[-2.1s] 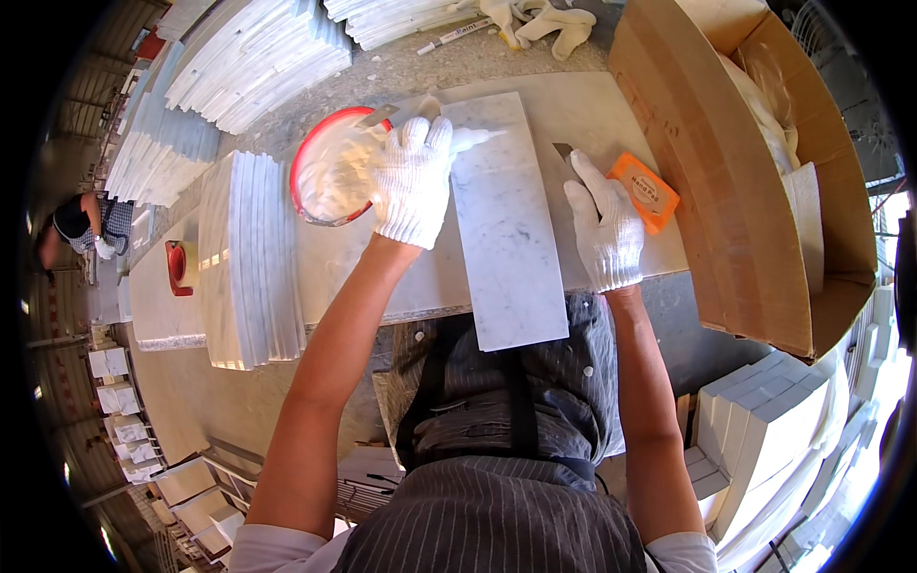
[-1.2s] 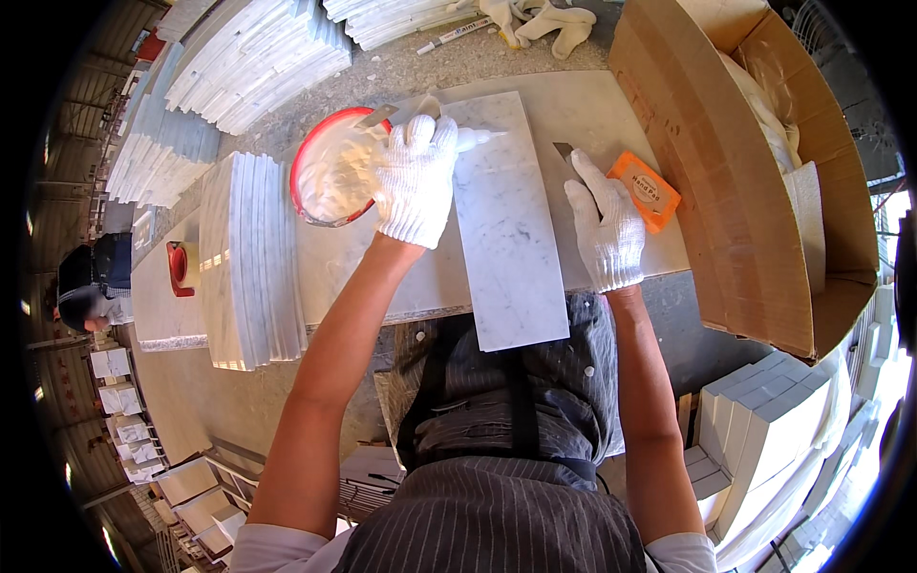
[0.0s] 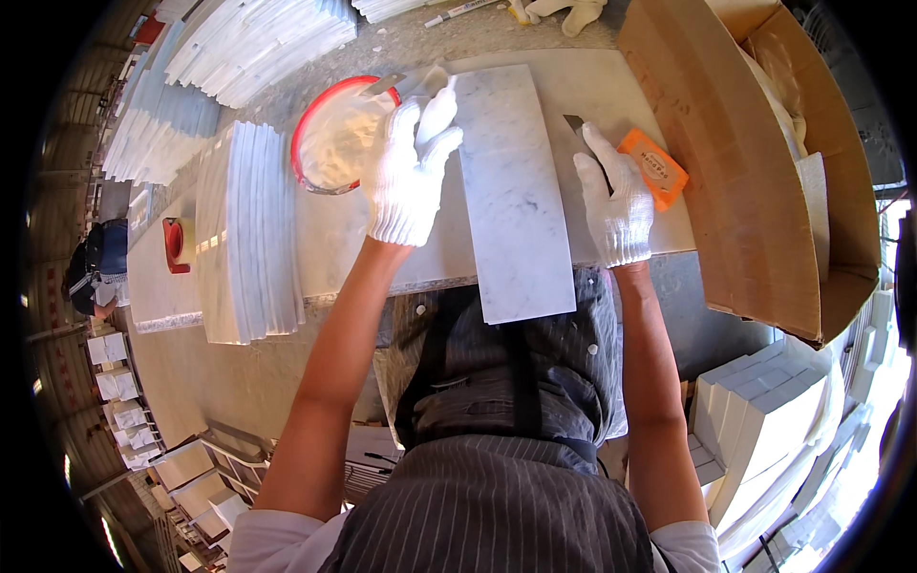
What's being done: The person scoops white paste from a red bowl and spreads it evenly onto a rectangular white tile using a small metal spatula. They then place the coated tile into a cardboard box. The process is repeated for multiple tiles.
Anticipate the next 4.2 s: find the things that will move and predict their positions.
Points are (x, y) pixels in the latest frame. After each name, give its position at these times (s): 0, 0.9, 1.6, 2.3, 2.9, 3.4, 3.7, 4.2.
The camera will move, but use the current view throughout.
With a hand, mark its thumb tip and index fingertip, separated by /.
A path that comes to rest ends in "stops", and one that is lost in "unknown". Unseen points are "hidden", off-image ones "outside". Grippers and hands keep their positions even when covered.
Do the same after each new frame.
small metal spatula blade: (580, 132) (474, 170) (469, 172) (536, 102) (528, 19) (524, 88) (519, 88) (512, 93)
small white squeeze bottle: (437, 113) (461, 275) (461, 273) (491, 255) (485, 251) (478, 242) (483, 250) (486, 253)
left hand: (452, 134)/(429, 106) (467, 293)/(456, 253) (465, 286)/(451, 265) (516, 273)/(504, 251) (513, 267)/(503, 250) (504, 255)/(495, 236) (506, 257)/(501, 237) (512, 259)/(497, 233)
right hand: (584, 161)/(590, 134) (480, 215)/(498, 164) (472, 223)/(492, 167) (548, 97)/(543, 103) (530, 58)/(525, 46) (552, 99)/(543, 85) (556, 100)/(536, 82) (549, 102)/(527, 82)

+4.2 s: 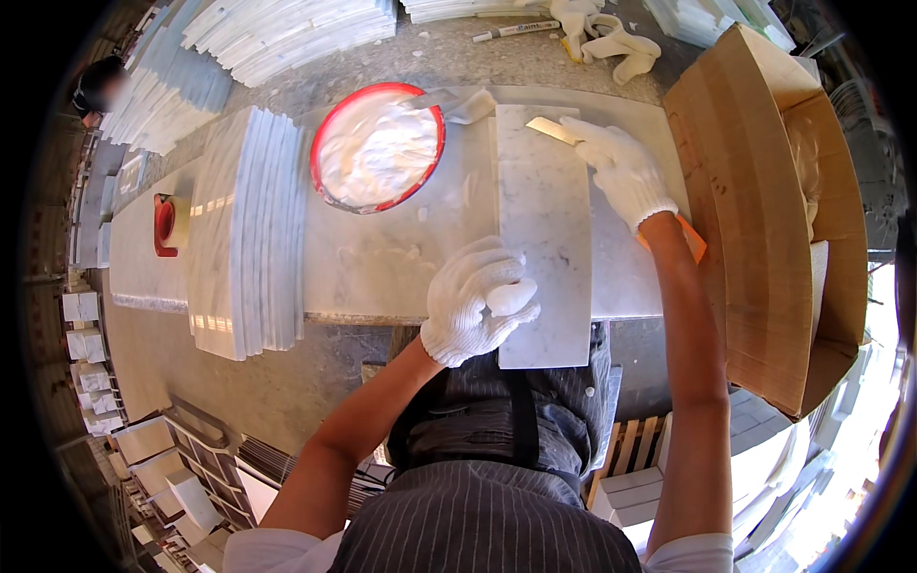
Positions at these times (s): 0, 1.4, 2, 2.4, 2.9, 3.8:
white marble tile: (545, 232) (545, 232) (545, 232) (543, 245) (541, 209) (538, 204)
small metal spatula blade: (555, 132) (565, 140) (679, 117) (599, 331) (596, 242) (399, 186)
small white squeeze bottle: (510, 297) (514, 296) (492, 269) (464, 284) (486, 267) (441, 286)
left hand: (532, 304)/(527, 281) (535, 296)/(524, 268) (523, 279)/(511, 253) (499, 293)/(471, 267) (510, 281)/(488, 257) (461, 299)/(434, 262)
right hand: (590, 150)/(572, 124) (577, 166)/(565, 148) (666, 147)/(653, 140) (612, 335)/(618, 316) (593, 278)/(598, 262) (425, 192)/(425, 177)

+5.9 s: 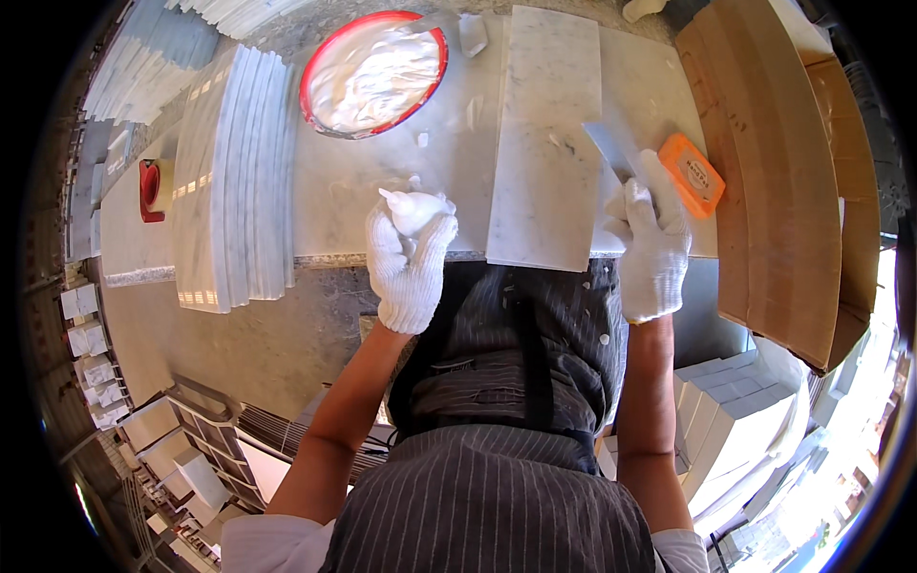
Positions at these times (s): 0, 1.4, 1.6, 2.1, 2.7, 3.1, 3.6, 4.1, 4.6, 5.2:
small metal spatula blade: (609, 150) (592, 183) (597, 177) (568, 151) (569, 136) (574, 151) (575, 173) (620, 159) stops
small white squeeze bottle: (411, 211) (461, 186) (460, 185) (460, 185) (460, 184) (459, 185) (455, 170) (492, 131) (500, 130) (506, 130)
left hand: (448, 224)/(413, 191) (490, 201)/(456, 167) (485, 201)/(455, 170) (489, 200)/(456, 168) (481, 200)/(452, 170) (480, 200)/(453, 171) (476, 187)/(451, 153) (468, 152)/(475, 112) (478, 145)/(492, 109) (504, 141)/(497, 120)
right hand: (634, 188)/(628, 168) (611, 218)/(608, 181) (606, 205)/(605, 172) (588, 177)/(582, 147) (589, 166)/(584, 135) (589, 181)/(587, 151) (601, 206)/(593, 175) (618, 188)/(627, 163) stops

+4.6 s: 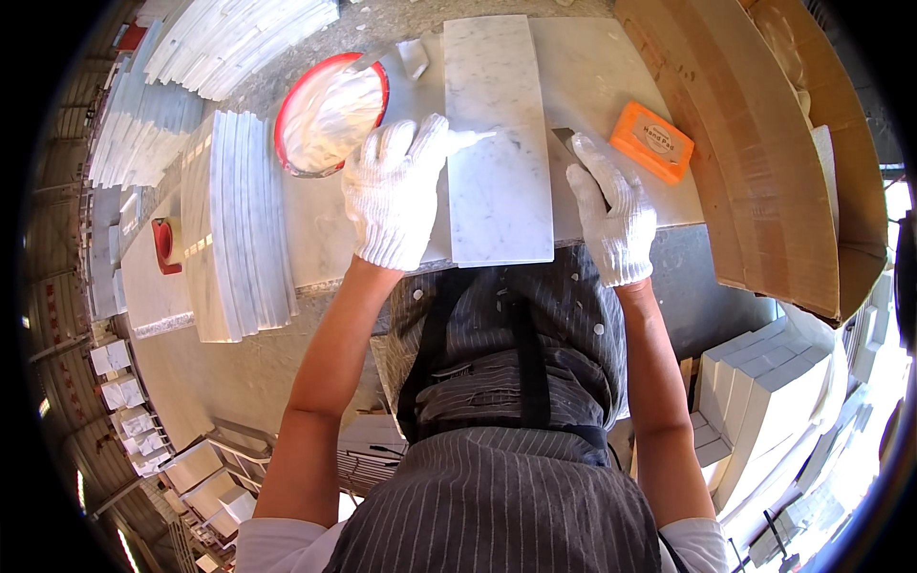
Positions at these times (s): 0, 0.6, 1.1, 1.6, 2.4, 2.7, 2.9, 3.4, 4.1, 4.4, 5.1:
small metal spatula blade: (569, 143) (569, 143) (569, 143) (569, 142) (570, 142) (570, 143) (571, 142) (549, 118) (365, 132) (358, 135) (538, 164)
small white squeeze bottle: (451, 142) (453, 140) (455, 140) (454, 140) (462, 144) (461, 144) (462, 143) (413, 179) (402, 209) (402, 211) (383, 202)
left hand: (435, 160)/(437, 124) (455, 151)/(441, 134) (450, 151)/(443, 131) (449, 153)/(446, 128) (441, 166)/(448, 126) (441, 166)/(447, 127) (441, 165)/(449, 126) (420, 196)/(389, 168) (425, 217)/(384, 197) (425, 219)/(383, 200) (399, 211)/(368, 191)
right hand: (577, 174)/(580, 147) (576, 172)/(580, 147) (576, 173)/(581, 147) (576, 173)/(581, 147) (577, 172)/(581, 147) (577, 172)/(581, 146) (578, 172)/(583, 145) (562, 149)/(561, 117) (375, 141)/(373, 121) (372, 141)/(370, 123) (559, 184)/(559, 156)

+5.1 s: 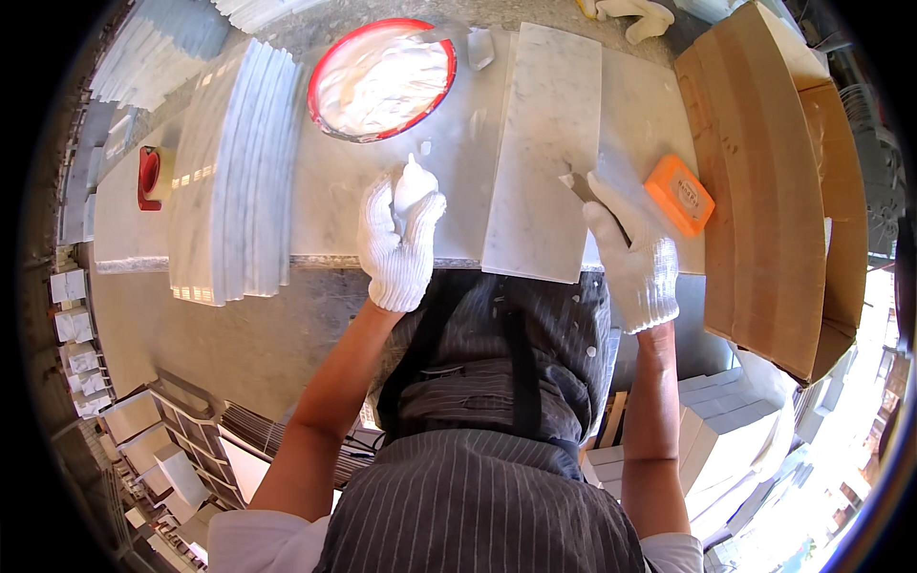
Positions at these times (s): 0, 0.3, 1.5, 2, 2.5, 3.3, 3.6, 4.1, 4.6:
small metal spatula blade: (580, 188) (574, 183) (587, 196) (552, 177) (550, 177) (602, 183) (615, 173) stops
small white squeeze bottle: (414, 185) (415, 183) (415, 184) (416, 183) (416, 183) (460, 189) (488, 168) (505, 165) (507, 164)
left hand: (428, 198)/(402, 169) (426, 196)/(401, 169) (428, 197)/(401, 168) (428, 196)/(405, 169) (427, 194)/(405, 169) (450, 205)/(440, 164) (461, 183)/(474, 144) (475, 171)/(487, 143) (477, 172)/(491, 144)
right hand: (598, 212)/(601, 185) (590, 208)/(593, 179) (601, 219)/(600, 190) (576, 202)/(572, 174) (574, 202)/(570, 174) (614, 216)/(614, 184) (614, 202)/(623, 176) stops

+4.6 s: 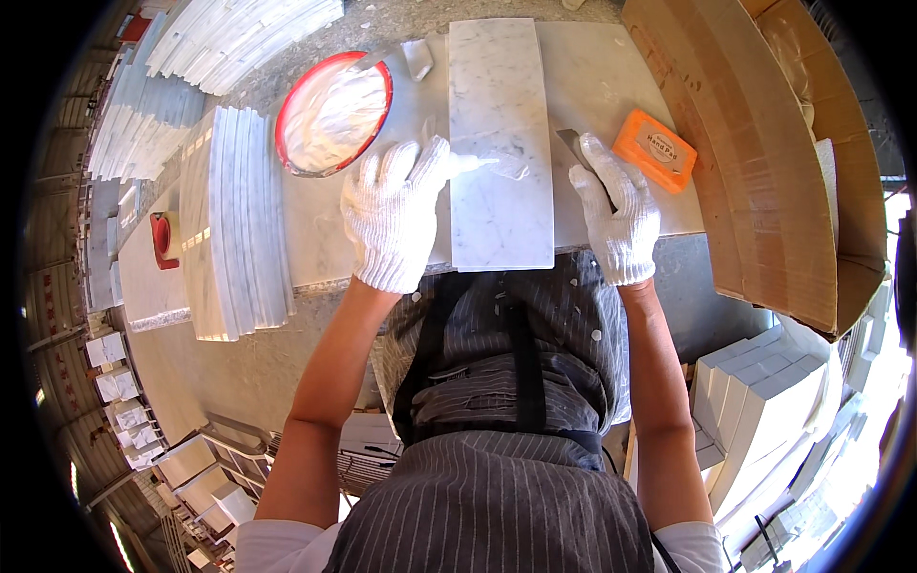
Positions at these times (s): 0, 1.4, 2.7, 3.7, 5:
small metal spatula blade: (575, 146) (575, 145) hidden (655, 230) (494, 117)
small white squeeze bottle: (454, 165) (468, 165) (321, 200) stops
left hand: (438, 178)/(441, 148) (442, 180)/(449, 147) (368, 260)/(311, 238) (533, 190)/(532, 111) (511, 276)/(502, 234)
right hand: (579, 176)/(587, 149) (580, 174)/(587, 145) (602, 239)/(593, 205) (659, 237)/(647, 226) (541, 139)/(523, 114)

